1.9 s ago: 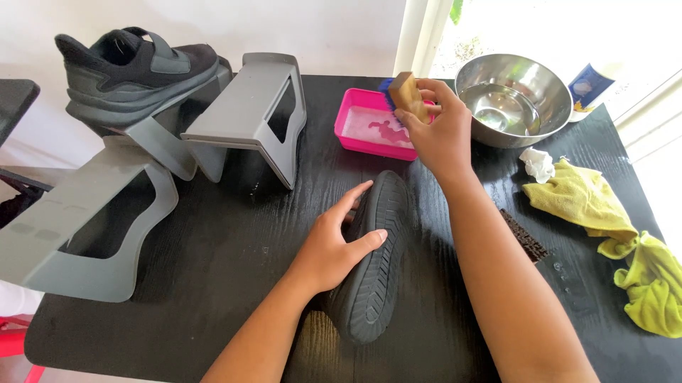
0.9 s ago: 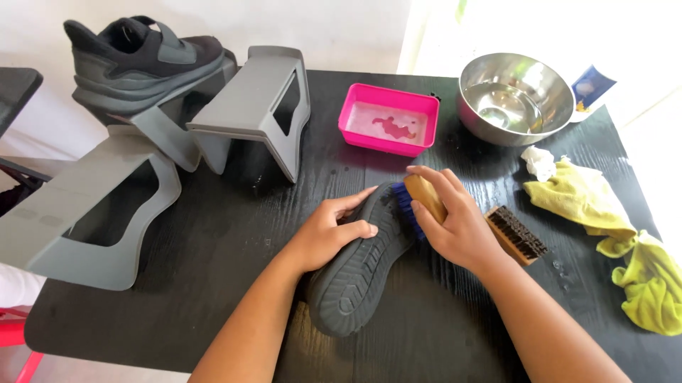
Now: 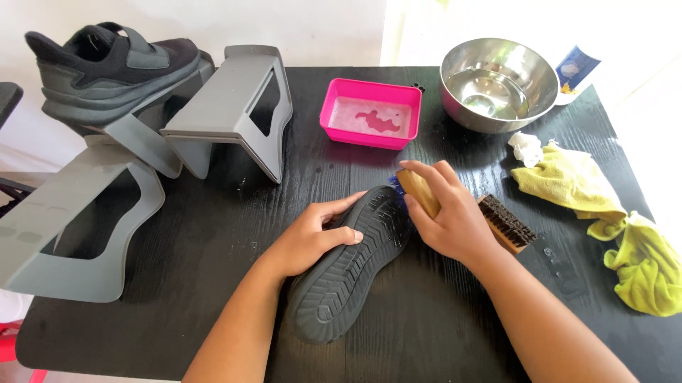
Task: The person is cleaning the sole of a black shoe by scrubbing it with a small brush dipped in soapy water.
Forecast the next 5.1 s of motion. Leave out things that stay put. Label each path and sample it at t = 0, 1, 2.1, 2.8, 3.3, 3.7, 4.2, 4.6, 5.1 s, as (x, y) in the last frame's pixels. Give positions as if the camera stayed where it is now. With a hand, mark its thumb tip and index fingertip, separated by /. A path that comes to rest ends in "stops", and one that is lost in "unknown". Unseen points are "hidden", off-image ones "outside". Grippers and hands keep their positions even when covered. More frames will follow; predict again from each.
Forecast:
wooden brush with blue bristles: (415, 193) (397, 212) (399, 213) (414, 200) (394, 216) (396, 212) (414, 198) (415, 198) (409, 205)
right hand: (410, 199)/(403, 165) (389, 224)/(382, 189) (395, 220)/(383, 188) (403, 213)/(401, 179) (386, 225)/(379, 193) (387, 223)/(385, 190) (407, 208)/(406, 175) (408, 207)/(407, 175) (401, 215)/(398, 184)

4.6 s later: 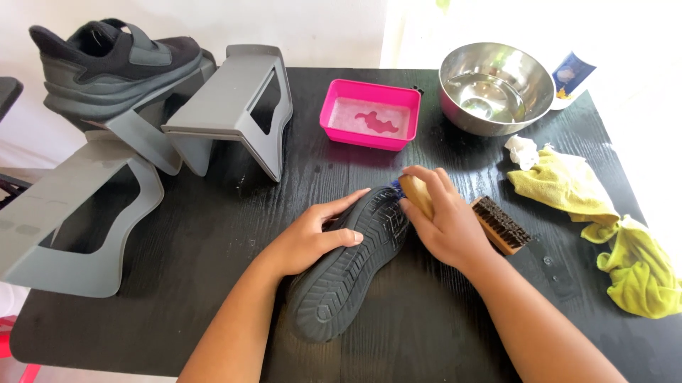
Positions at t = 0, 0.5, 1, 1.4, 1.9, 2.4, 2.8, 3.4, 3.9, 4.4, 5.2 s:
wooden brush with blue bristles: (413, 197) (407, 203) (395, 215) (392, 212) (410, 198) (400, 208) (391, 216) (409, 199) (403, 210) (402, 208) (416, 198)
left hand: (363, 236)/(367, 188) (364, 237)/(368, 188) (362, 235)/(365, 186) (361, 235)/(364, 186) (363, 234)/(367, 186) (361, 231)/(363, 185) (359, 231)/(360, 185) (362, 233)/(363, 184) (369, 252)/(377, 199) (369, 250)/(376, 200) (363, 247)/(375, 196)
right hand: (406, 206)/(405, 173) (399, 212)/(396, 183) (387, 228)/(383, 194) (384, 224)/(385, 196) (405, 207)/(404, 179) (393, 220)/(394, 191) (386, 228)/(386, 197) (402, 209)/(404, 181) (394, 220)/(391, 197) (395, 217)/(387, 195) (410, 209)/(408, 178)

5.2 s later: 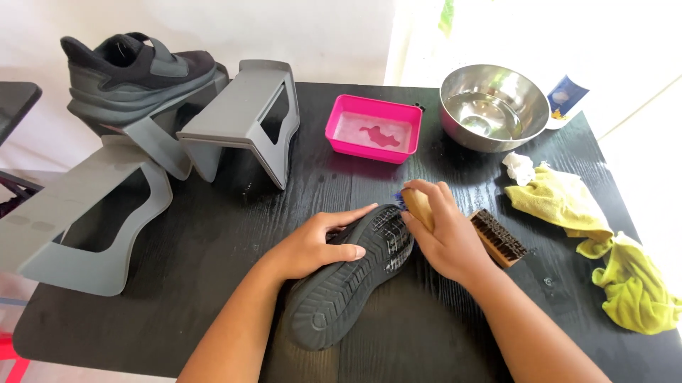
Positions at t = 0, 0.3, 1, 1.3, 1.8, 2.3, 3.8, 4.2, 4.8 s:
wooden brush with blue bristles: (416, 207) (408, 211) (400, 218) (394, 227) (409, 213) (387, 232) (394, 227) (392, 228) (416, 203)
left hand: (364, 252)/(376, 205) (365, 250)/(376, 204) (364, 249)/(374, 203) (365, 248)/(375, 202) (366, 250)/(376, 203) (367, 251)/(376, 202) (363, 238)/(367, 193) (364, 238)/(366, 192) (369, 245)/(372, 193)
right hand: (409, 218)/(408, 188) (401, 220)/(397, 195) (397, 228)/(389, 204) (389, 235)/(380, 211) (403, 220)/(398, 194) (381, 243)/(374, 212) (387, 239)/(386, 204) (384, 240)/(378, 206) (409, 213)/(410, 183)

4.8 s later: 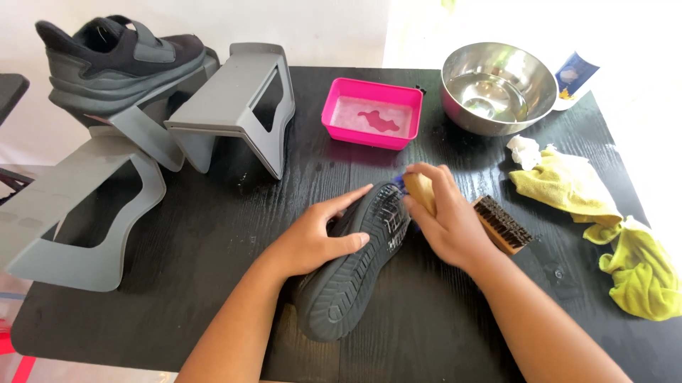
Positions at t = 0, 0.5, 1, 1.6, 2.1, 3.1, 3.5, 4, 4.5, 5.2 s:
wooden brush with blue bristles: (417, 191) (390, 222) (416, 191) (393, 221) (407, 200) (403, 195) (415, 193) (405, 209) (405, 205) (401, 214)
left hand: (368, 236)/(371, 182) (378, 251)/(378, 187) (376, 256)/(383, 198) (375, 248)/(380, 189) (364, 235)/(370, 185) (362, 247)/(368, 189) stops
right hand: (409, 203)/(410, 171) (385, 232)/(380, 199) (407, 201)/(409, 174) (385, 233)/(379, 197) (400, 209)/(398, 185) (399, 205)/(397, 184) (410, 209)/(412, 176) (398, 222)/(395, 189) (401, 221)/(400, 186) (401, 230)/(393, 194)

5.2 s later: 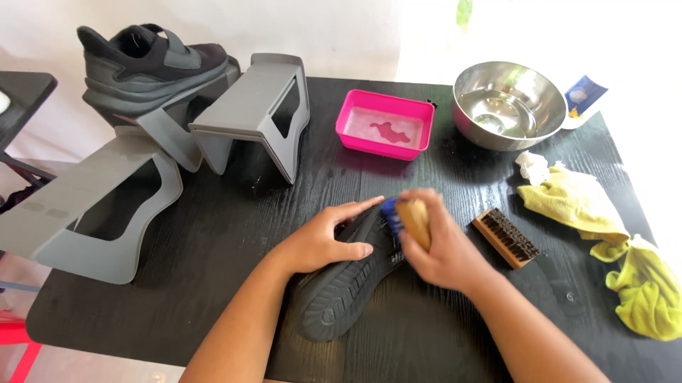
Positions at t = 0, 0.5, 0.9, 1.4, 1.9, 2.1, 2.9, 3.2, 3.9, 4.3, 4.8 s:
wooden brush with blue bristles: (409, 221) (424, 203) (421, 206) (410, 217) (402, 219) (422, 206) (407, 219) (417, 212) (424, 205) (427, 205) (404, 226)
left hand: (374, 250)/(382, 196) (371, 246)/(379, 195) (368, 246)/(371, 204) (372, 254)/(375, 210) (368, 248)/(370, 215) (370, 247)/(371, 214) (364, 242)/(365, 211) (366, 240)/(366, 209) (370, 244)/(371, 207) (375, 257)/(376, 215) (374, 253)/(375, 214)
right hand: (409, 237)/(402, 201) (419, 214)/(424, 178) (418, 218)/(414, 185) (404, 227)/(394, 199) (398, 232)/(393, 205) (417, 217)/(414, 186) (404, 233)/(402, 202) (413, 223)/(413, 192) (421, 216)/(419, 184) (423, 214)/(422, 185) (396, 235)/(392, 203)

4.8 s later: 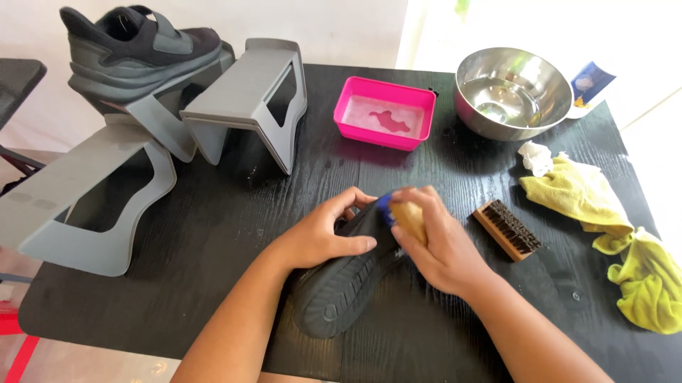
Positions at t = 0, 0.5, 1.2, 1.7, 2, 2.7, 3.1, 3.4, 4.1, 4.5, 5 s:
black shoe: (352, 268) (356, 261) (353, 259) (355, 258) (347, 260) (346, 264) (349, 274) (350, 276) (350, 260) (349, 255) (346, 255)
wooden brush with blue bristles: (404, 218) (421, 197) (411, 206) (426, 196) (402, 215) (396, 224) (405, 217) (413, 213) (422, 201) (417, 205) (393, 230)
left hand: (373, 246)/(374, 206) (369, 240)/(372, 202) (370, 235)/(372, 199) (370, 235)/(372, 197) (365, 239)/(367, 202) (371, 241)/(372, 203) (375, 259)/(376, 218) (378, 261)/(380, 216) (367, 236)/(372, 206) (365, 230)/(370, 203) (362, 226)/(367, 199)
right hand: (396, 227)/(392, 194) (416, 205)/(416, 177) (406, 214)/(404, 184) (419, 204)/(418, 172) (396, 226)/(392, 199) (389, 237)/(385, 205) (398, 226)/(395, 199) (410, 218)/(407, 197) (415, 210)/(414, 185) (411, 215)/(409, 188) (385, 241)/(379, 211)

